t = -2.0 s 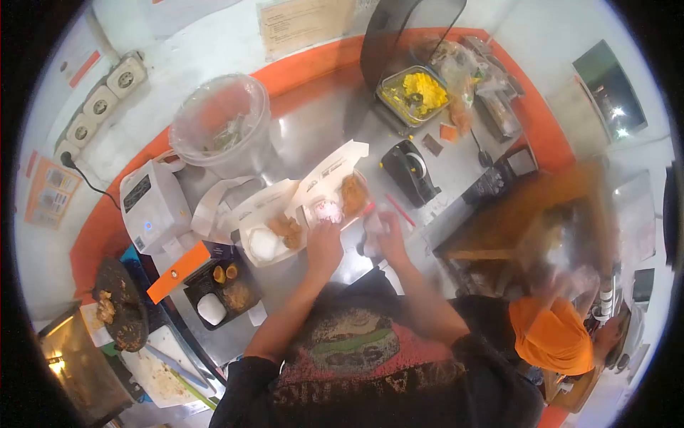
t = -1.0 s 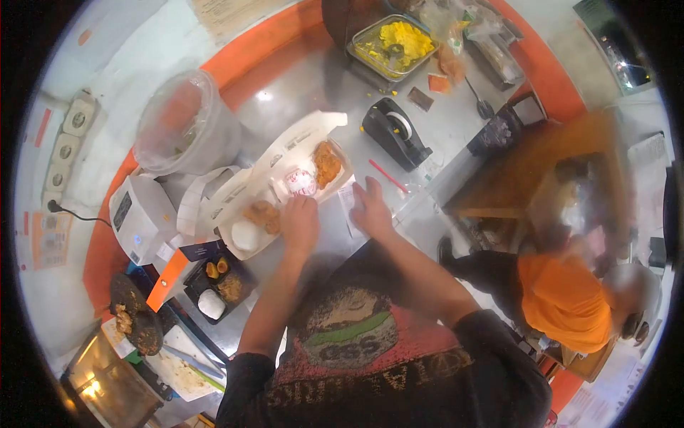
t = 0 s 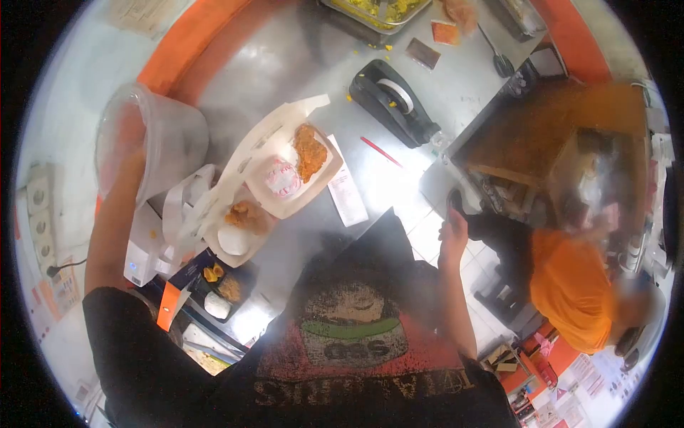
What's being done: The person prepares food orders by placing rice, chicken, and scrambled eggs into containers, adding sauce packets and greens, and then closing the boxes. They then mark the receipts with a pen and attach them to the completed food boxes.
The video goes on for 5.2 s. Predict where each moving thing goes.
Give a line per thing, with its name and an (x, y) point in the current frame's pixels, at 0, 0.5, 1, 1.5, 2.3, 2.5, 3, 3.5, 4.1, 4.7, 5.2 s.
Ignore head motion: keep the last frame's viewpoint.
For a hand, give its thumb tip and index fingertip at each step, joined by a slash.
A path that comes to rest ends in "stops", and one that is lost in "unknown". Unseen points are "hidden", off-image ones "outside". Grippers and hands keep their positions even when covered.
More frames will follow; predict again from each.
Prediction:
small clear bag of greens: hidden (143, 151) (156, 200) (266, 179) (293, 155) stops
small clear bag of greens: hidden hidden hidden (230, 255) (241, 227) stops
small clear bag of greens: hidden hidden hidden (227, 291) (238, 285) (182, 256) (124, 191) hidden hidden hidden hidden
left hand: (148, 124)/(147, 117) (136, 125)/(139, 113) (111, 223)/(101, 215) (202, 260)/(202, 251) (221, 271)/(211, 255) (166, 263)/(154, 247) (96, 180)/(88, 172) (271, 273)/(275, 268) (199, 240)/(196, 232) (489, 47)/(498, 39) (503, 37)/(502, 28)
right hand: (444, 224)/(450, 211) (434, 194)/(439, 178) (242, 216)/(235, 194) (269, 182)/(274, 173) (299, 246)/(297, 236) (305, 285)/(302, 275) (352, 245)/(349, 232) (372, 226)/(370, 214) (448, 178)/(440, 167) (495, 8)/(493, 6) outside

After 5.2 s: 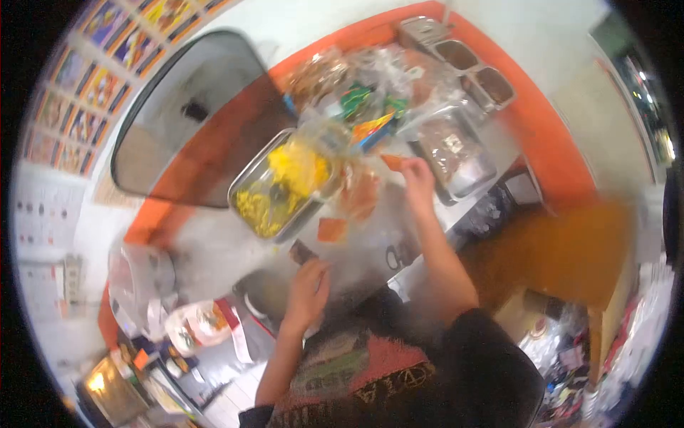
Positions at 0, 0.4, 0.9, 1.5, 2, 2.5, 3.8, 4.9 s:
orange sauce packet: (393, 163) (328, 231) (322, 240) (175, 338) stops
orange sauce packet: (332, 230) (296, 287) (211, 368) (172, 368) (201, 321) stops
metal serving scoop: (278, 194) (278, 194) (278, 194) (278, 194) (278, 194) (272, 192) (296, 185) (269, 201)
left hand: (325, 276)/(328, 264) (287, 300)/(284, 288) (205, 372)/(202, 367) (173, 375)/(169, 369) (186, 344)/(177, 335) (206, 337)/(205, 330) (244, 237)/(235, 226) (218, 272)/(209, 254)
right hand: (401, 165)/(399, 165) (320, 252)/(314, 239) (311, 242)/(315, 237) (177, 351)/(181, 346) (235, 329)/(237, 321) (265, 210)/(275, 205) (295, 198)/(303, 196) (265, 214)/(269, 219)

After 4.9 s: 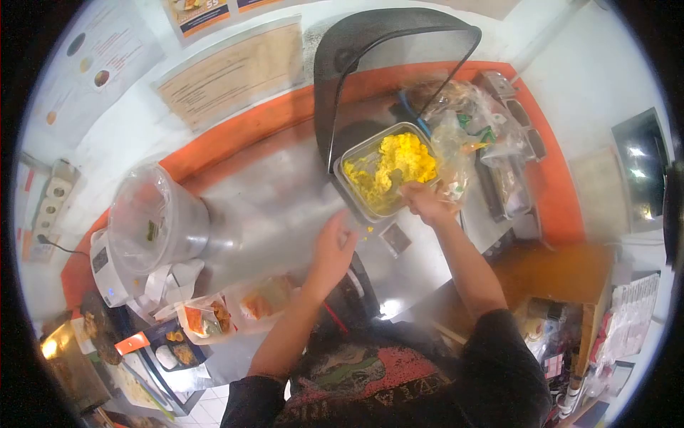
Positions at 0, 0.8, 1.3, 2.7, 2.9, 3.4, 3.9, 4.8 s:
metal serving scoop: (395, 179) (262, 297) (343, 210) (388, 173) (392, 183) (382, 203) (373, 186) (392, 188)
left hand: (354, 235)/(342, 213) (238, 345)/(232, 338) (258, 323)/(254, 315) (344, 275)/(342, 264) (372, 246)/(367, 229) (386, 231)/(379, 210) (390, 232)/(371, 206) (374, 263)/(368, 234)
right hand: (401, 189)/(403, 194) (279, 303)/(281, 296) (357, 231)/(358, 229) (398, 184)/(398, 185) (399, 192)/(400, 193) (395, 204)/(397, 207) (388, 193)/(390, 192) (411, 186)/(410, 188)

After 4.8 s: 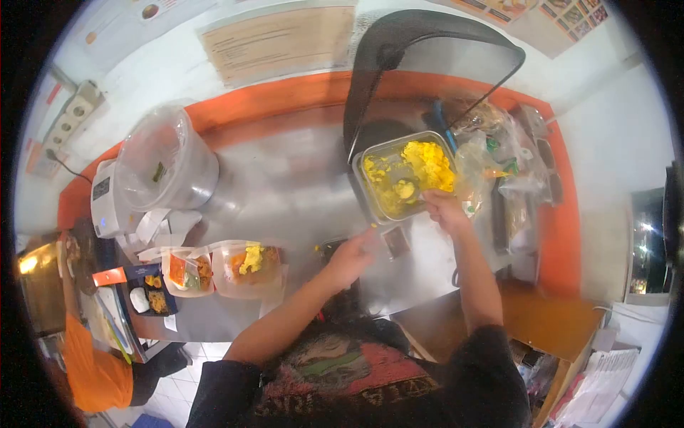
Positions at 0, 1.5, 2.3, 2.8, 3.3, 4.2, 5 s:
metal serving scoop: (405, 190) (192, 274) (200, 281) (217, 285) (295, 277) (284, 268) (344, 251)
left hand: (369, 259)/(371, 229) (180, 339)/(165, 328) (183, 342)/(171, 334) (183, 341)/(171, 333) (183, 340)/(172, 332) (172, 337)/(169, 330) (152, 170)/(157, 164)
right hand: (425, 194)/(424, 196) (205, 286)/(207, 281) (210, 297)/(214, 295) (232, 304)/(233, 303) (309, 299)/(305, 295) (298, 289)/(298, 292) (352, 280)/(351, 280)

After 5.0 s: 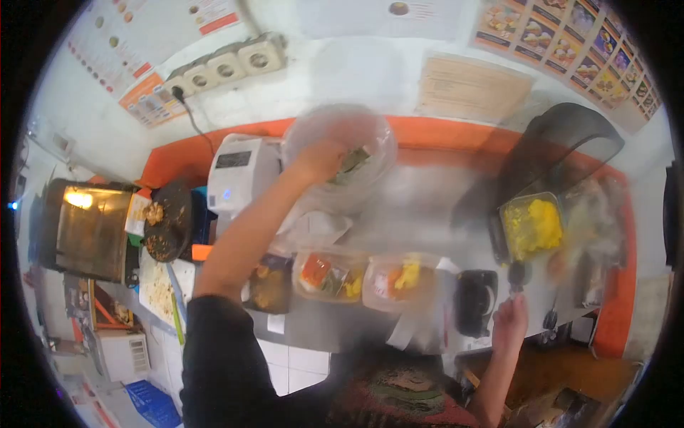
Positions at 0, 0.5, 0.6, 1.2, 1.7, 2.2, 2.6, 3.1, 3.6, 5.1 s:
small clear bag of greens: (352, 164) (335, 171) (332, 172) (303, 185) (284, 241) (438, 277) (532, 277) (536, 275) (535, 276) (353, 318)
metal serving scoop: (517, 274) (543, 274) (546, 258) (531, 239) (531, 245) (528, 243) (506, 225) (513, 244) (510, 249) (466, 277)
left hand: (338, 161)/(341, 158) (343, 147)/(345, 140) (348, 143)/(349, 136) (301, 184)/(301, 183) (282, 239)/(286, 235) (442, 281)/(443, 279) (535, 282)/(532, 279) (537, 284)/(535, 281) (536, 280)/(533, 275) (355, 318)/(354, 311)
right hand: (520, 297)/(517, 298) (550, 283)/(548, 284) (554, 264)/(554, 266) (540, 244)/(539, 248) (546, 244)/(547, 246) (543, 248)/(543, 250) (528, 235)/(528, 234) (534, 249)/(535, 249) (534, 255)/(534, 256) (490, 282)/(490, 286)

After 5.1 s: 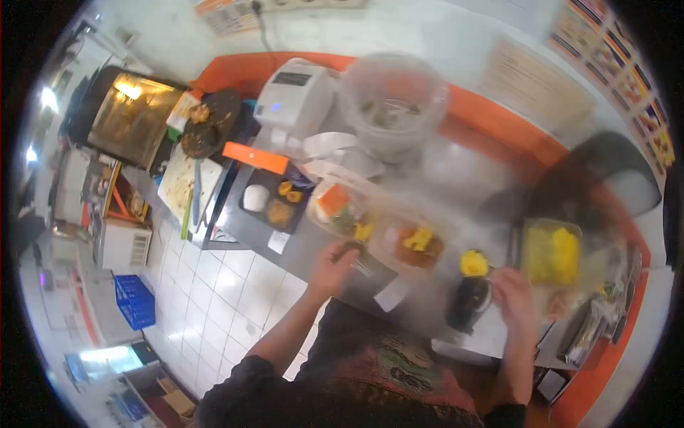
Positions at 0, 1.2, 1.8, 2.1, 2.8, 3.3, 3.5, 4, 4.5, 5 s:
small clear bag of greens: (352, 253) (255, 212) (255, 185) (264, 182) (281, 197) hidden hidden hidden hidden hidden
metal serving scoop: (473, 264) (276, 179) (289, 177) (324, 205) (536, 299) (548, 270) (552, 260) stops
left hand: (354, 253)/(355, 246) (252, 211)/(246, 209) (255, 191)/(249, 186) (261, 203)/(263, 192) (300, 223)/(307, 209) (465, 318)/(468, 293) (466, 321)/(458, 310) (495, 328)/(483, 314) (516, 324)/(510, 307) (495, 313)/(491, 294)
right hand: (495, 271)/(493, 276) (260, 182)/(265, 181) (267, 184)/(270, 182) (302, 217)/(302, 221) (534, 314)/(529, 312) (610, 304)/(610, 300) (601, 291)/(601, 291) (604, 293)/(606, 292) (600, 289)/(597, 296) (598, 283)/(594, 285)

